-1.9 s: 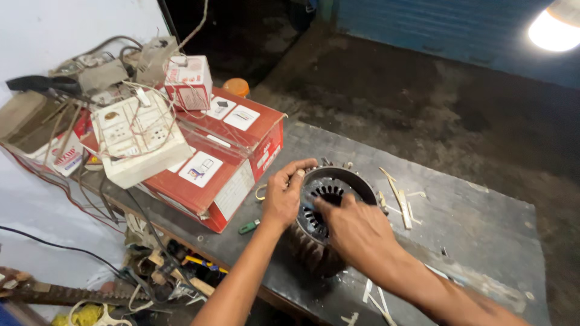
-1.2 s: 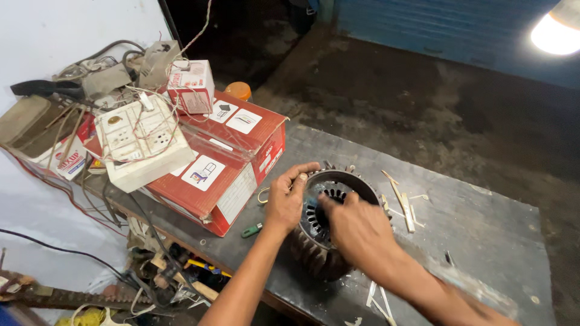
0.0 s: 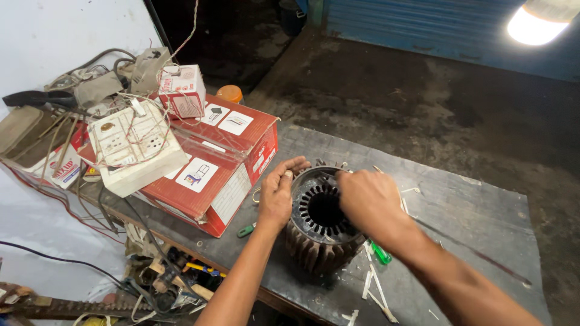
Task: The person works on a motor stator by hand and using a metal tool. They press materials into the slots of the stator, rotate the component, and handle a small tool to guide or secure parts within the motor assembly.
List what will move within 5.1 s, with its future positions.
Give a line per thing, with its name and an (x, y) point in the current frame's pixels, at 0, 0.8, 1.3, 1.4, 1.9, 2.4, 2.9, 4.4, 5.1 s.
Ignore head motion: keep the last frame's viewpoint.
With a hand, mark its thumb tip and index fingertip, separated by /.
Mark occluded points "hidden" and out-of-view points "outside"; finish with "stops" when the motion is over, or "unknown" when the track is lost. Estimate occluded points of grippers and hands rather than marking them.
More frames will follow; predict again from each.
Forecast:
long metal hacksaw blades: (428, 227) (428, 174) (405, 127) (420, 135) (406, 125) (370, 108) (397, 208) hidden (453, 233)
left hand: (289, 170)/(303, 160) (295, 171)/(304, 160) (302, 177)/(301, 157) (300, 177)/(301, 158) (303, 177)/(303, 159) (303, 177)/(304, 158) (328, 167)/(338, 183) (291, 197)/(296, 163) (289, 197)/(295, 168)
right hand: (348, 188)/(347, 186) (366, 168)/(358, 167) (334, 165)/(339, 163) (355, 177)/(361, 176) (345, 171)/(349, 169) (361, 117)/(356, 111) (376, 204)/(356, 191) (362, 197)/(363, 166) (372, 208)/(359, 188)

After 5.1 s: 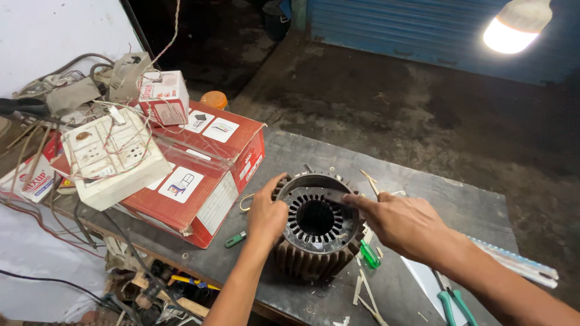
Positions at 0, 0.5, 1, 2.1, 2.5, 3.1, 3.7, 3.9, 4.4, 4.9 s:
long metal hacksaw blades: (440, 237) (439, 247) (428, 247) (422, 248) (423, 251) (420, 248) (413, 234) (416, 242) (416, 244) (418, 254)
right hand: (361, 215)/(347, 194) (365, 215)/(345, 197) (362, 217)/(344, 197) (353, 220)/(339, 195) (353, 216)/(339, 195) (351, 216)/(337, 192) (343, 212)/(324, 193) (335, 214)/(328, 201) (339, 202)/(334, 199) (343, 208)/(335, 200)

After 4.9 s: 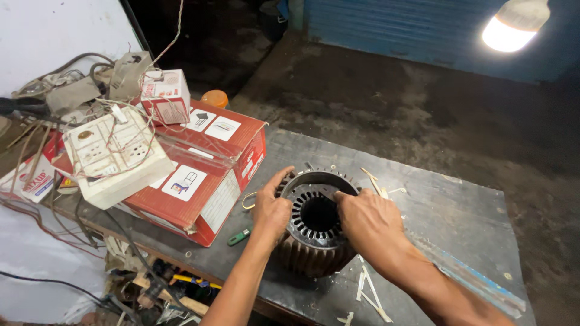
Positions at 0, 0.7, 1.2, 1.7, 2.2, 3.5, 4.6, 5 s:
long metal hacksaw blades: (422, 248) (419, 244) (403, 241) (407, 241) (417, 243) (389, 249) (421, 211) (406, 214)
right hand: (347, 204)/(339, 196) (345, 203)/(336, 195) (334, 205)/(324, 197) (338, 203)/(329, 193) (346, 202)/(338, 193) (327, 215)/(313, 195) (358, 187)/(356, 174) (340, 186)/(339, 173)

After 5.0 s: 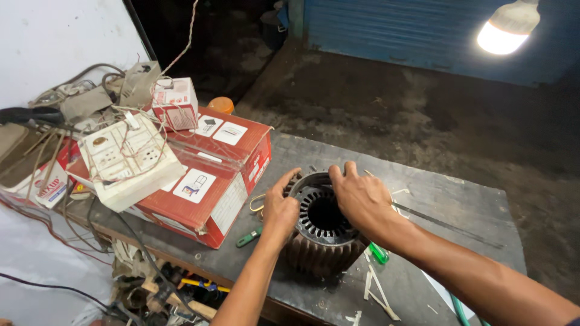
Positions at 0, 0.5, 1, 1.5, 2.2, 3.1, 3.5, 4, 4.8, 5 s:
long metal hacksaw blades: (408, 210) (408, 208) (422, 211) (414, 214) (420, 200) (408, 193) (403, 190) (418, 184) (408, 181) (405, 181)
left hand: (291, 202)/(299, 169) (290, 203)/(299, 170) (289, 205)/(297, 170) (291, 204)/(299, 170) (292, 205)/(299, 171) (285, 185)/(296, 174) stops
right hand: (343, 185)/(342, 173) (338, 183)/(339, 175) (346, 184)/(350, 177) (341, 187)/(341, 178) (346, 183)/(347, 173) (326, 192)/(327, 185) (327, 189)/(334, 184) (343, 181)/(346, 174) (351, 175)/(356, 167) (349, 182)/(353, 173)

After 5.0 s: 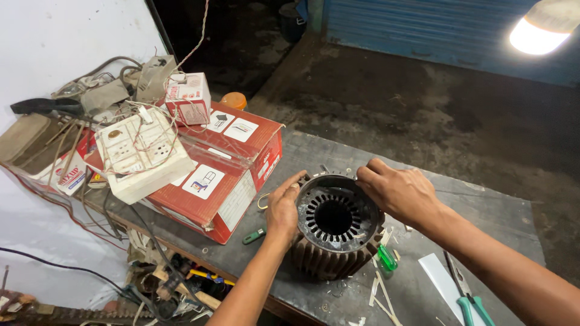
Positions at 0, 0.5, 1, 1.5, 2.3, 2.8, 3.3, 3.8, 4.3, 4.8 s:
long metal hacksaw blades: (420, 187) (414, 185) (410, 181) (438, 200) (406, 193) (433, 136) (415, 134) (422, 129) (405, 146) (398, 131)
left hand: (295, 186)/(305, 174) (296, 187)/(307, 174) (295, 190)/(307, 173) (295, 184)/(303, 172) (300, 185)/(304, 173) (302, 180)/(305, 167) (312, 178)/(309, 166) stops
right hand: (360, 185)/(364, 176) (337, 188)/(342, 181) (340, 186)/(341, 178) (360, 185)/(367, 181) (341, 193)/(343, 190) (357, 170)/(331, 167) (349, 175)/(343, 172) (352, 175)/(352, 172) (361, 189)/(358, 187) (355, 193)/(355, 190)

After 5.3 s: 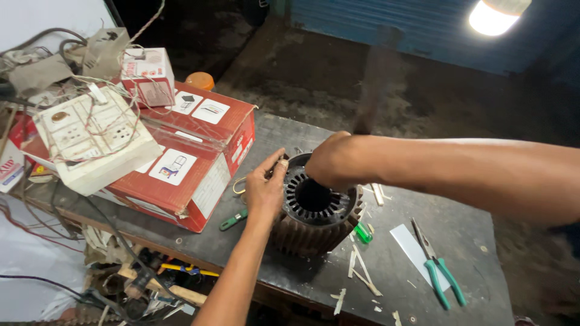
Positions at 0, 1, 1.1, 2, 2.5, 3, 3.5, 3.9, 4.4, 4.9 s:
long metal hacksaw blades: (367, 113) (388, 117) (378, 114) (416, 137) (390, 126) (379, 118) (373, 113) (374, 112) (369, 121) (380, 123)
right hand: (342, 184)/(336, 178) (350, 192)/(350, 191) (345, 199)/(351, 194) (351, 205)/(353, 203) (347, 187)/(347, 185) (336, 182)/(337, 178) (343, 183)/(338, 175) (347, 186)/(342, 178) (344, 197)/(340, 189) (346, 200)/(340, 195)

